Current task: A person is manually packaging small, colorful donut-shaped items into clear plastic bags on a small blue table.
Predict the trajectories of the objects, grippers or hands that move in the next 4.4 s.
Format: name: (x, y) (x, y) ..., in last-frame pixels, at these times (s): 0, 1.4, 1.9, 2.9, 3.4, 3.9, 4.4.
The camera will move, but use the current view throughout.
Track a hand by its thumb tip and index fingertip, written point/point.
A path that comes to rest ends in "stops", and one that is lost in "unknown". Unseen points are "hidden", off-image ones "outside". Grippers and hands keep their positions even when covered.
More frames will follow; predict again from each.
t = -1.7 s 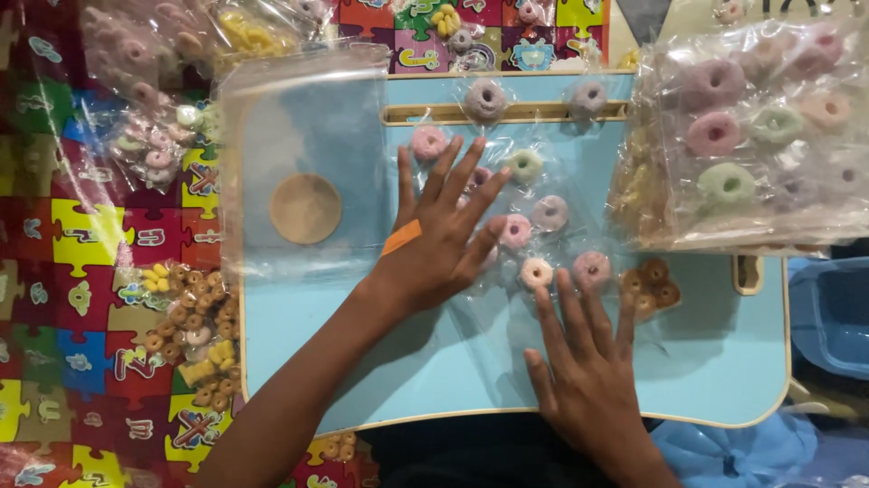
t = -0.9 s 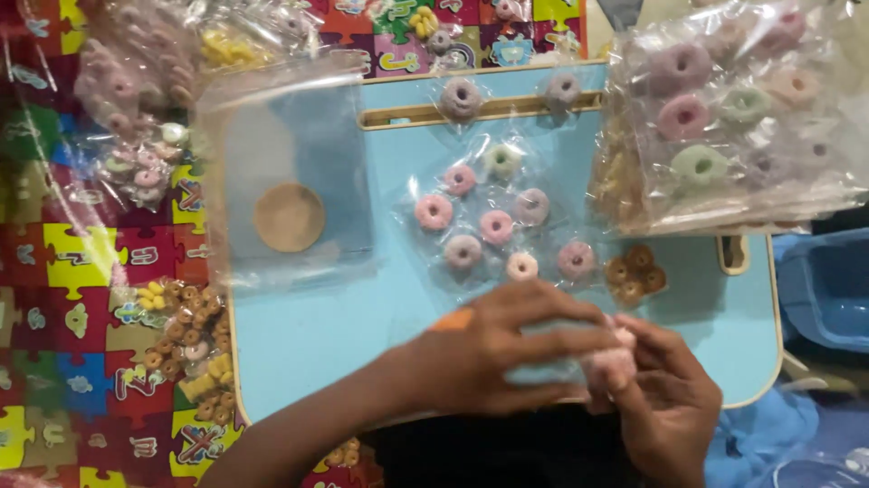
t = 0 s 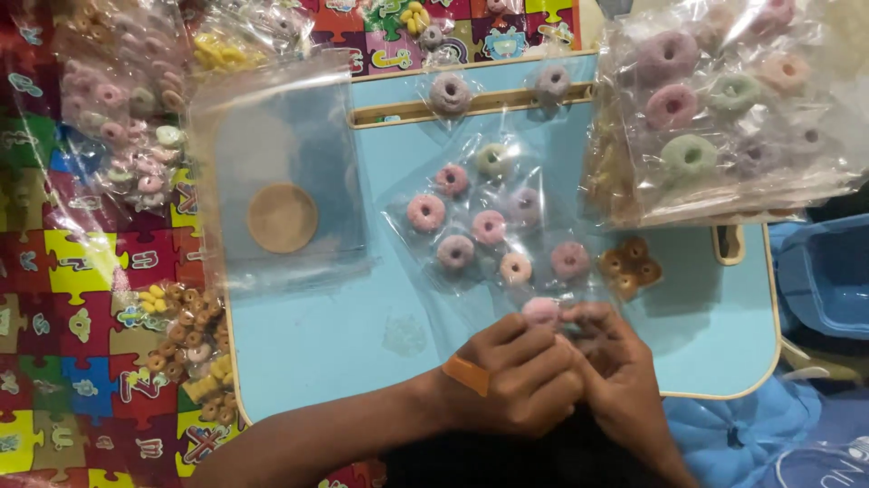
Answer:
wrapped pink donut candy: (540, 313) (506, 336) stops
clear bag of pastel donut candies: (500, 247) (505, 259) (532, 282) (528, 287) (527, 288) (519, 271) (505, 250)
left hand: (578, 364)/(551, 384) (480, 237)/(464, 199) (508, 261)/(500, 190) (530, 289)/(556, 236) (527, 285)/(563, 241) (516, 269)/(548, 221) (474, 182)/(471, 144)
right hand: (560, 356)/(564, 319) (515, 344)/(512, 321) (529, 362)/(562, 303) (559, 361)/(557, 309) (567, 369)/(600, 311) (559, 372)/(578, 317) (678, 349)/(665, 382)

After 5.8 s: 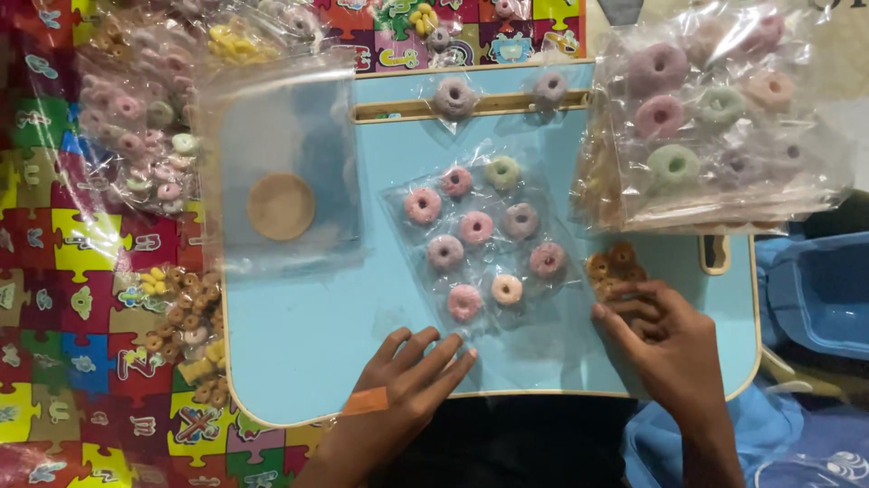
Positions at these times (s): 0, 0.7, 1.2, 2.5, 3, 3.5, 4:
wrapped pink donut candy: (464, 302) (464, 302) (464, 302) (433, 301) (434, 302) (434, 307) (432, 312)
clear bag of pastel donut candies: (489, 251) (484, 270) (483, 270) (477, 258) (478, 257) (479, 263) (477, 266)
left hand: (447, 378)/(469, 350) (425, 378)/(430, 361) (418, 371)/(421, 355) (411, 344)/(417, 341) (413, 338)/(414, 335) (416, 328)/(412, 316) (413, 322)/(409, 315)
right hand: (600, 321)/(615, 299) (607, 364)/(578, 332) (577, 359)/(564, 340) (575, 347)/(573, 343) (568, 340)/(563, 330) (574, 336)/(571, 330) (563, 328)/(568, 328)

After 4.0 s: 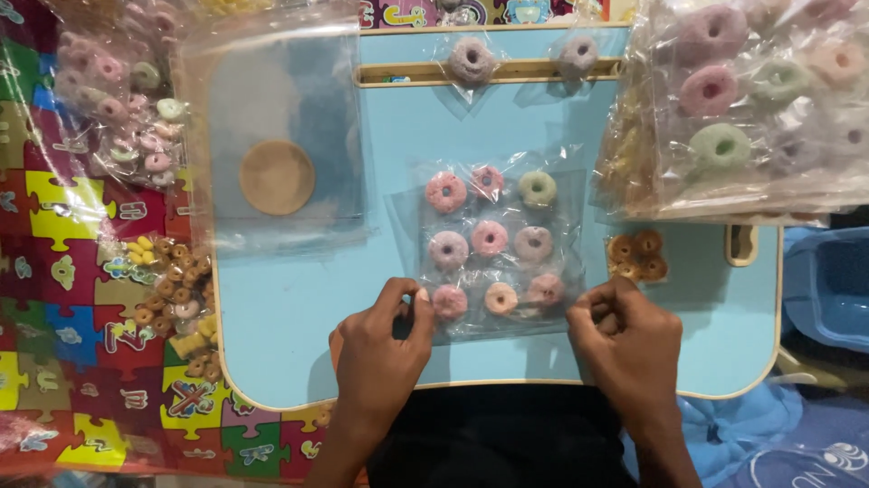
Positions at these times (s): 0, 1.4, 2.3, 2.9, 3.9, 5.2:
clear bag of pastel donut candies: (496, 247) (502, 227) (497, 219) (496, 229) stops
left hand: (421, 303)/(416, 295) (515, 245)/(490, 161) (511, 235)/(485, 171) (510, 240)/(486, 169) (534, 240)/(485, 168) (497, 227)/(486, 158)
right hand: (579, 312)/(585, 312) (497, 252)/(518, 167) (498, 246)/(499, 171) (499, 249)/(504, 175) (503, 250)/(508, 176) (499, 237)/(496, 161)

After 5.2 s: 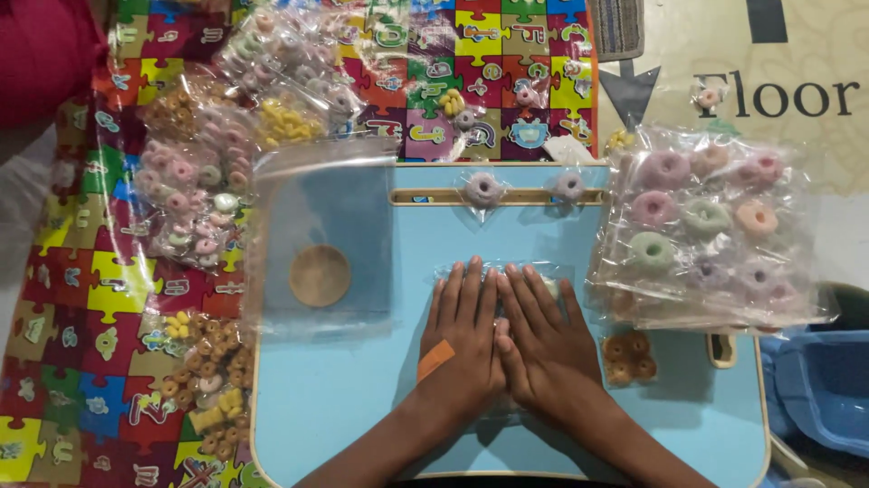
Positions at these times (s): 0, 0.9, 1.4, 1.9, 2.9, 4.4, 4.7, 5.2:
wrapped pink donut candy: hidden hidden hidden (448, 397) (595, 308) (647, 235) (652, 234) (645, 242)
clear bag of pastel donut candies: (501, 332) (499, 333) (494, 333) (475, 339) (714, 249) (724, 197) (730, 197) (721, 203)
stack of filled snack bags: (703, 230) (703, 230) (703, 230) (703, 230) (703, 230) (703, 230) (723, 214) (710, 219)
left hand: (502, 331)/(494, 273) (491, 309)/(497, 253) (481, 315)/(486, 252) (459, 295)/(439, 251) (393, 241)/(416, 222) (686, 196)/(585, 162) (700, 180)/(627, 226) (713, 203)/(640, 221)
right hand: (503, 339)/(502, 276) (497, 319)/(496, 267) (512, 333)/(500, 268) (504, 340)/(544, 280) (803, 318)/(835, 242) (838, 184)/(795, 171) (812, 197)/(768, 183) (785, 197)/(758, 199)

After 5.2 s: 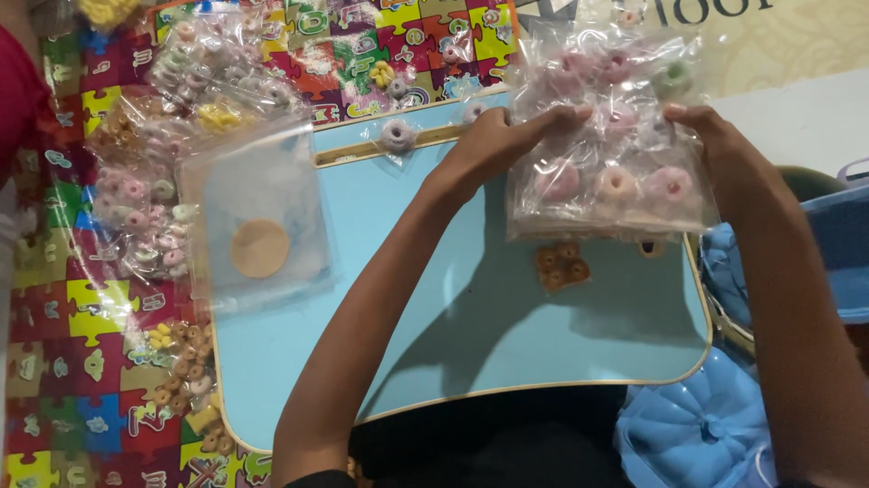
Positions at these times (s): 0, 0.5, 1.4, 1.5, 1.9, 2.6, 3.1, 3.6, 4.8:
wrapped pink donut candy: (557, 180) (542, 199) hidden hidden hidden hidden hidden hidden hidden
clear bag of pastel donut candies: (615, 129) (600, 135) (463, 321) (472, 326) (485, 336) (462, 341) (448, 353) (442, 368) (420, 376)
stack of filled snack bags: (611, 146) (597, 148) (453, 236) (460, 243) (473, 247) (445, 246) (429, 252) (423, 257) (420, 258)
left hand: (574, 121)/(544, 160) (554, 140)/(503, 127) (407, 324)/(337, 193) (412, 326)/(351, 199) (394, 316)/(362, 202) (410, 324)/(362, 207) (425, 328)/(399, 227) (423, 329)/(388, 220) (415, 320)/(387, 226)
right hand: (675, 112)/(667, 123) (661, 129)/(640, 129) (572, 270)/(538, 169) (565, 277)/(539, 199) (600, 299)/(556, 216) (552, 401)/(567, 368) (445, 386)/(471, 368) (456, 385)/(479, 355) (384, 413)/(439, 340)

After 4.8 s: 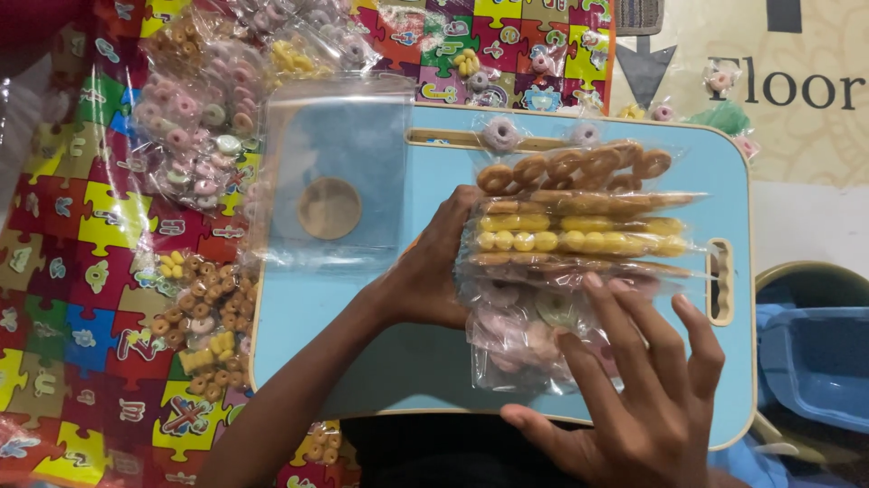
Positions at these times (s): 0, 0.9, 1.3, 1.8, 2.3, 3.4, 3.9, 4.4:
clear bag of pastel donut candies: (530, 373) (524, 372) (521, 372) (513, 371) (509, 370) (509, 372) (517, 370) (560, 374)
stack of filled snack bags: (573, 255) (575, 258) (573, 257) (570, 258) (574, 259) (565, 263) (558, 271) (574, 277)
left hand: (510, 313)/(519, 213) (510, 318)/(515, 215) (514, 316)/(516, 215) (508, 312)/(507, 211) (506, 317)/(509, 208) (505, 318)/(508, 203) (503, 313)/(502, 203) (505, 326)/(509, 207)
right hand: (498, 404)/(561, 341) (500, 350)/(564, 281) (502, 348)/(559, 293) (508, 336)/(557, 292) (509, 307)/(579, 235) (511, 308)/(587, 254) (487, 274)/(601, 138) (798, 292)/(846, 186)

